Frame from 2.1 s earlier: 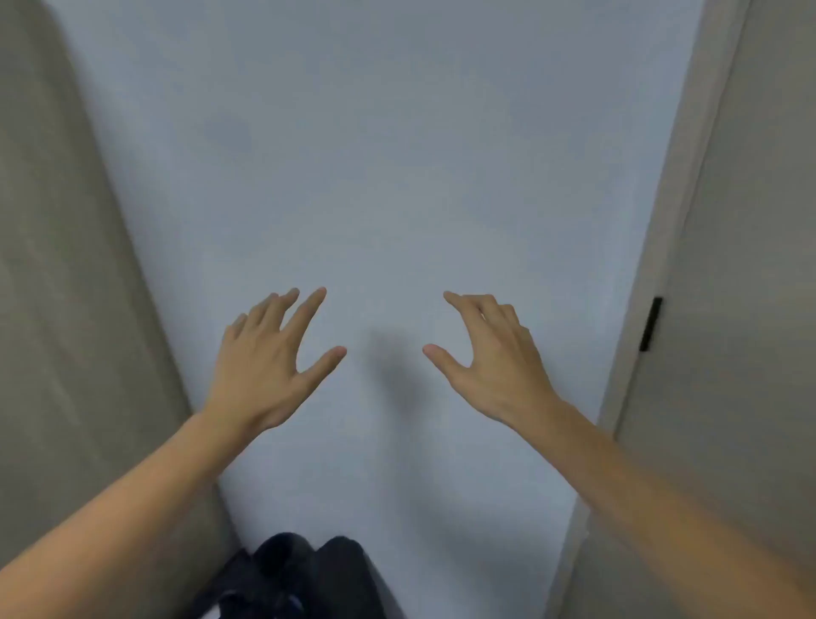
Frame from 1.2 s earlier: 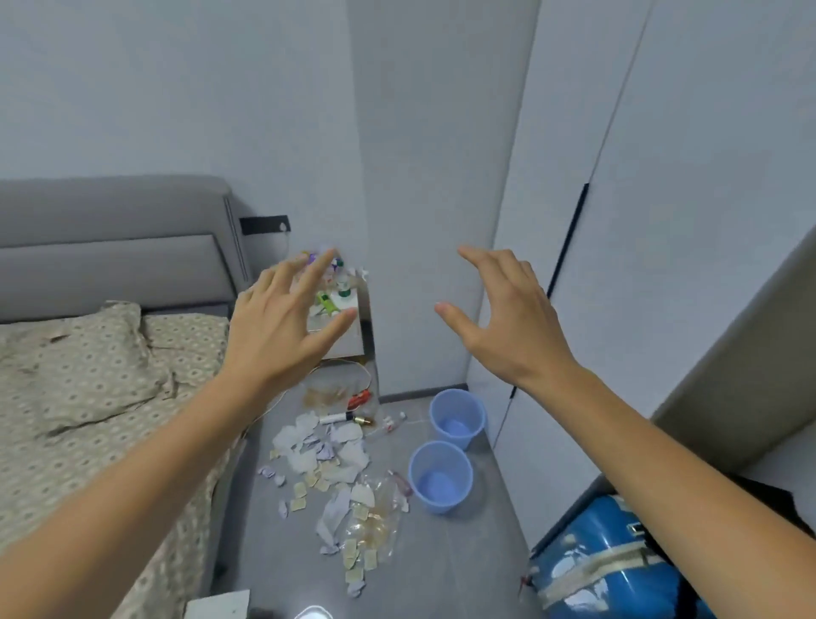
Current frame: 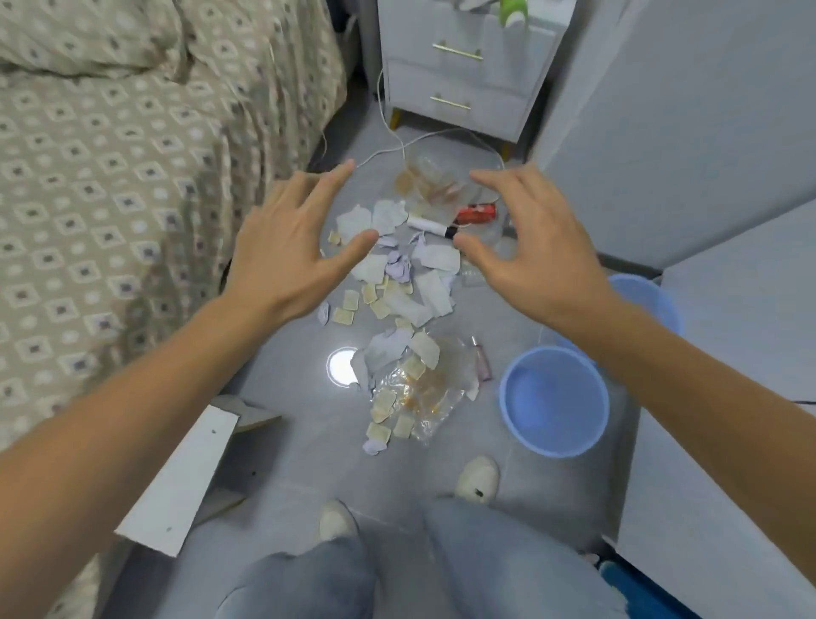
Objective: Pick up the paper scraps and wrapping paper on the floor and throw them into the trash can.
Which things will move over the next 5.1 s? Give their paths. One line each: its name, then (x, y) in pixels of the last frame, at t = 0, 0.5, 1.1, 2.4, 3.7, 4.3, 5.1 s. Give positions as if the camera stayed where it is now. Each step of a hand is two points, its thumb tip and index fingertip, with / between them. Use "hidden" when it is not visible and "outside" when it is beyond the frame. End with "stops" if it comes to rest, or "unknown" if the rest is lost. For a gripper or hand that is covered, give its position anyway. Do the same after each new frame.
small yellowish wrapper: (342, 316) (342, 316) (349, 319) hidden hidden hidden (514, 396)
small yellowish wrapper: (380, 309) (380, 309) (377, 314) (544, 391) hidden hidden (525, 406)
small yellowish wrapper: (351, 300) (351, 300) (351, 300) (351, 300) (346, 304) (416, 325) (551, 367)
small yellowish wrapper: (369, 294) (369, 294) (369, 294) (369, 294) hidden (364, 315) (570, 378)
left hand: (370, 224)/(345, 158) (349, 310)/(345, 289) (342, 321)/(346, 317) (540, 380)/(552, 370) (340, 320)/(346, 300) (343, 324)/(344, 324) (543, 370)/(552, 364)
right hand: (464, 231)/(477, 177) (387, 310)/(387, 293) (386, 323)/(379, 313) (558, 389)/(563, 384) (364, 312)/(358, 293) (372, 319)/(365, 315) (568, 382)/(567, 374)

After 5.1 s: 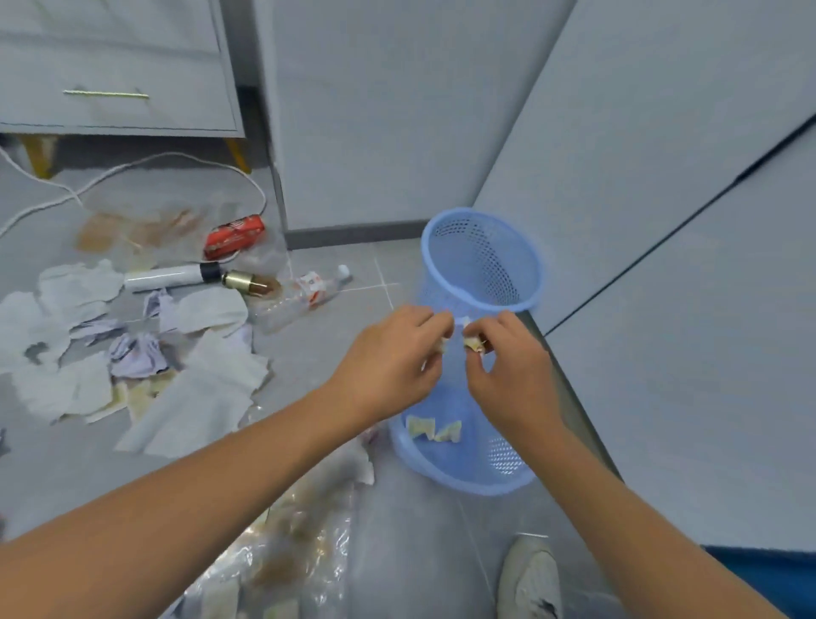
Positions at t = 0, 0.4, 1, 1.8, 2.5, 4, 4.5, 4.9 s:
crumpled paper ball: outside outside outside (25, 491) (71, 453) hidden hidden hidden
crumpled paper ball: outside outside outside (88, 419) (197, 391) hidden hidden hidden
white tissue piece: (185, 415) (185, 415) (185, 415) (185, 415) (185, 415) (191, 412) (208, 423) (171, 414)
white tissue piece: (229, 361) (229, 361) (229, 361) (229, 361) (229, 361) (217, 358) (231, 373) (207, 383)
left hand: (435, 356)/(442, 337) (365, 367)/(363, 351) outside outside (79, 475)/(80, 434) (185, 434)/(172, 402) (190, 438)/(195, 434) (137, 430)/(154, 420)
right hand: (477, 351)/(469, 340) (408, 380)/(405, 364) (102, 453)/(89, 438) outside (205, 396)/(181, 389) (242, 371)/(216, 350) (254, 375)/(248, 378) (224, 378)/(224, 376)

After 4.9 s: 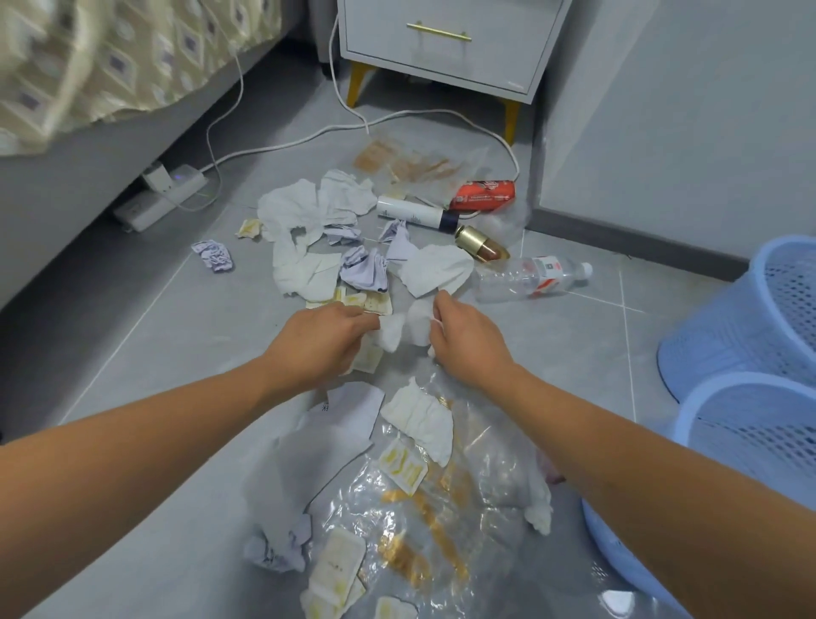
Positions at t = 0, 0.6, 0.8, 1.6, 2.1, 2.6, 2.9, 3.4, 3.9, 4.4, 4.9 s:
white tissue piece: (390, 331) (552, 352) (779, 398) hidden hidden hidden hidden hidden hidden hidden hidden
white tissue piece: (421, 320) (664, 302) outside hidden hidden hidden hidden hidden hidden hidden hidden
small yellowish wrapper: (366, 356) (366, 356) (366, 356) (366, 356) (367, 359) (407, 334) (599, 328) hidden hidden hidden hidden
small white paper scrap: hidden hidden (470, 331) (470, 331) (452, 346) (470, 311) (645, 327) (781, 521) hidden hidden hidden
long white tissue: (281, 485) (281, 485) (281, 485) (281, 485) (281, 485) (281, 485) (281, 485) (281, 485) (281, 485) (243, 495) (261, 466)
white tissue piece: (421, 417) (421, 417) (421, 417) (421, 417) (421, 417) (421, 417) (421, 417) (421, 417) (421, 417) (404, 411) (408, 413)
left hand: (353, 332)/(367, 330) (578, 320)/(575, 318) outside/(799, 397) (578, 369)/(583, 362) (367, 364)/(366, 347) (402, 339)/(409, 336) (592, 345)/(621, 318) outside/(812, 437) (392, 357)/(397, 330) (357, 461)/(346, 423) (353, 448)/(351, 452)
right hand: (440, 323)/(444, 320) (695, 326)/(669, 305) outside (664, 368)/(650, 353) (460, 356)/(455, 322) (475, 327)/(469, 306) (630, 344)/(638, 309) (792, 528)/outside (477, 379)/(475, 345) (426, 445)/(401, 403) (418, 426)/(413, 406)

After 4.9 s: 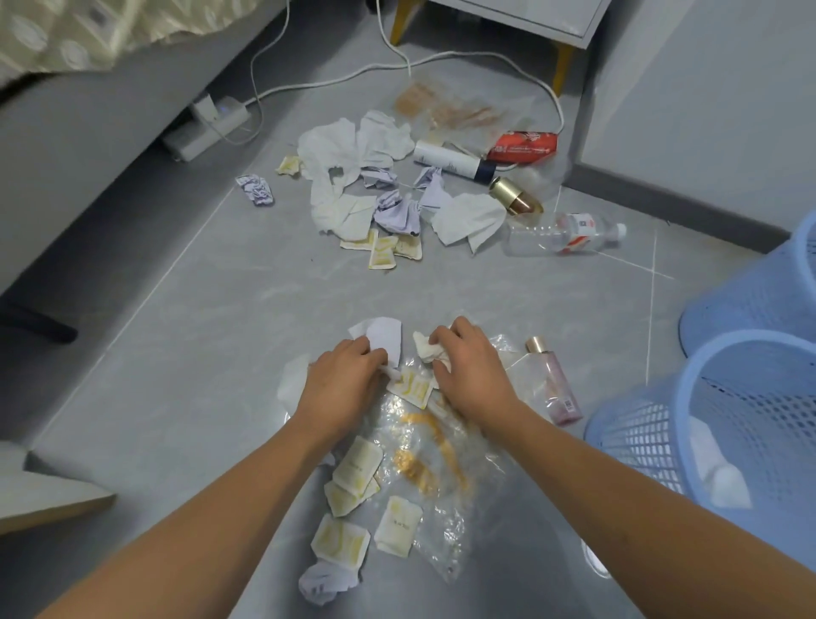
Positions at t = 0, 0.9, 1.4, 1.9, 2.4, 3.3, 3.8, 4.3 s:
long white tissue: (296, 380) (777, 393) (737, 489) (737, 489) (737, 489) (737, 489) hidden hidden
white tissue piece: (430, 348) outside hidden hidden hidden hidden hidden hidden
crumpled printed paper scrap: (328, 438) (328, 438) (328, 438) (328, 438) (353, 429) (812, 343) hidden hidden
small yellowish wrapper: (412, 385) (412, 385) (412, 385) (412, 385) (404, 386) (695, 334) hidden hidden
left hand: (378, 373)/(376, 376) outside outside/(811, 385) (402, 336)/(407, 321) (388, 443)/(370, 406) (660, 351)/(663, 331) (808, 458)/(802, 397) (360, 382)/(354, 366)
right hand: (439, 360)/(435, 342) outside outside (480, 360)/(472, 334) (405, 402)/(404, 369) (697, 349)/(713, 329) outside (412, 336)/(405, 307)

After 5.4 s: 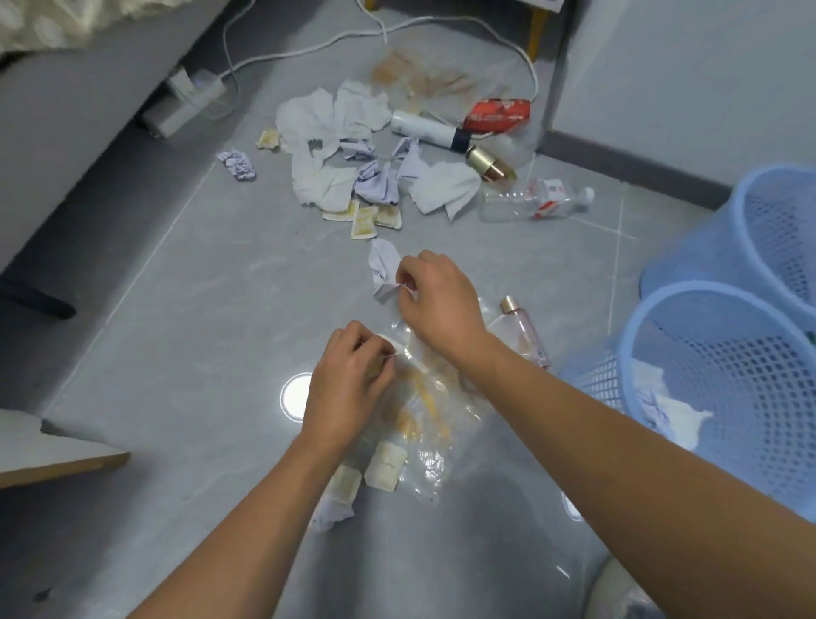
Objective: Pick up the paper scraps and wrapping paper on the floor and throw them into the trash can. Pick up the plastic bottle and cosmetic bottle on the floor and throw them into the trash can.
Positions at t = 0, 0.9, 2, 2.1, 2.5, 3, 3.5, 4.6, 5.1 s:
torn white paper sheet: (385, 265) hidden (662, 366) stops
pair of yellowish wrappers: (380, 366) (660, 417) hidden hidden hidden hidden hidden hidden hidden
yellowish wrapper with crumpled paper: (338, 494) hidden (343, 483) (344, 479) (392, 371) (751, 365) hidden hidden hidden
small yellowish wrapper: (385, 466) hidden (382, 472) (384, 466) (441, 374) (776, 376) hidden hidden hidden
small clear plastic wrapper: (497, 362) (497, 362) (497, 362) (497, 362) (497, 362) (497, 362) (497, 362) (411, 334) (443, 318)
large stained clear plastic bag: (427, 408) (427, 408) (427, 408) (427, 408) (427, 408) (427, 408) (427, 408) (350, 387) (376, 360)
pink cosmetic bottle: (525, 332) (525, 332) (525, 332) (525, 332) (525, 332) (525, 332) (525, 332) (500, 324) (563, 385)
left hand: (388, 358)/(387, 358) (649, 345)/(642, 337) (353, 511)/(349, 484) (352, 499)/(350, 483) (412, 388)/(412, 372) (783, 391)/(769, 346) (566, 319)/(556, 309) (393, 343)/(380, 300) (422, 305)/(428, 291)
right hand: (411, 292)/(408, 287) (711, 367)/(710, 354) (391, 479)/(383, 467) (392, 471)/(387, 462) (448, 383)/(444, 365) (779, 391)/(795, 365) (634, 324)/(621, 299) (491, 374)/(484, 348) (523, 381)/(506, 366)

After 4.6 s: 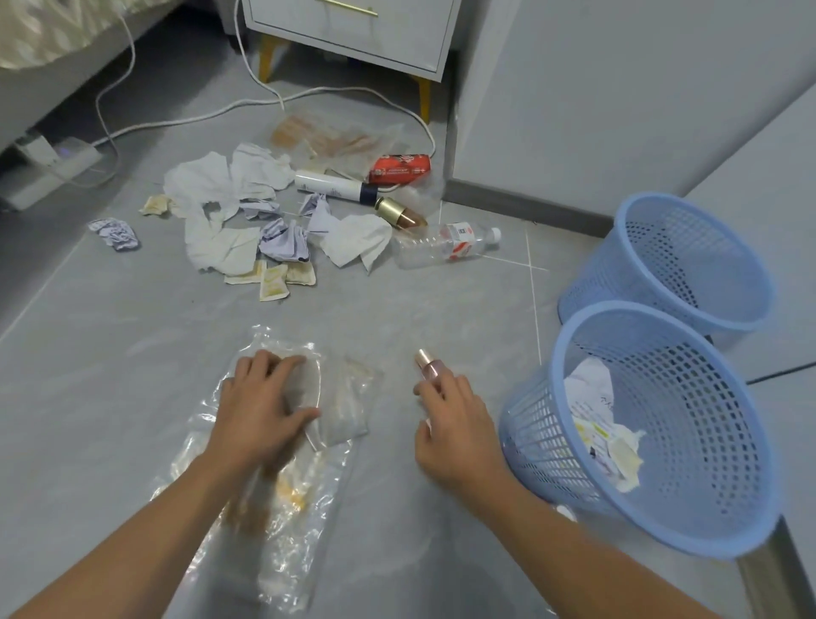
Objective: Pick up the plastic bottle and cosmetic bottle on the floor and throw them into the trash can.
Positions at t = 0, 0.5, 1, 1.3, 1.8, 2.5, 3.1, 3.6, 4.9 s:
small clear plastic wrapper: (342, 397) (373, 374) (617, 283) (599, 420) stops
large stained clear plastic bag: (265, 479) (279, 445) (279, 445) (279, 445) (279, 445) (279, 445) (279, 445) (279, 445) hidden
pink cosmetic bottle: (435, 371) (508, 429) (456, 489) (456, 489) (456, 489) (453, 431) (463, 408) (475, 289) (720, 311)
clear plastic water bottle: (445, 244) (445, 244) (445, 244) (445, 244) (445, 244) (445, 244) (451, 249) (452, 158) (696, 287)
left hand: (319, 412)/(299, 364) (343, 363)/(347, 347) (598, 258)/(611, 222) (649, 377)/(642, 311) (447, 365)/(455, 348) (426, 287)/(427, 260) (430, 265)/(425, 232) (449, 236)/(436, 185) (684, 248)/(688, 206)
right hand: (432, 429)/(420, 401) (466, 432)/(445, 419) (689, 352)/(680, 333) (737, 444)/(705, 383) (528, 425)/(514, 397) (429, 442)/(411, 417) (427, 396)/(420, 379) (466, 267)/(469, 250) (753, 265)/(759, 248)

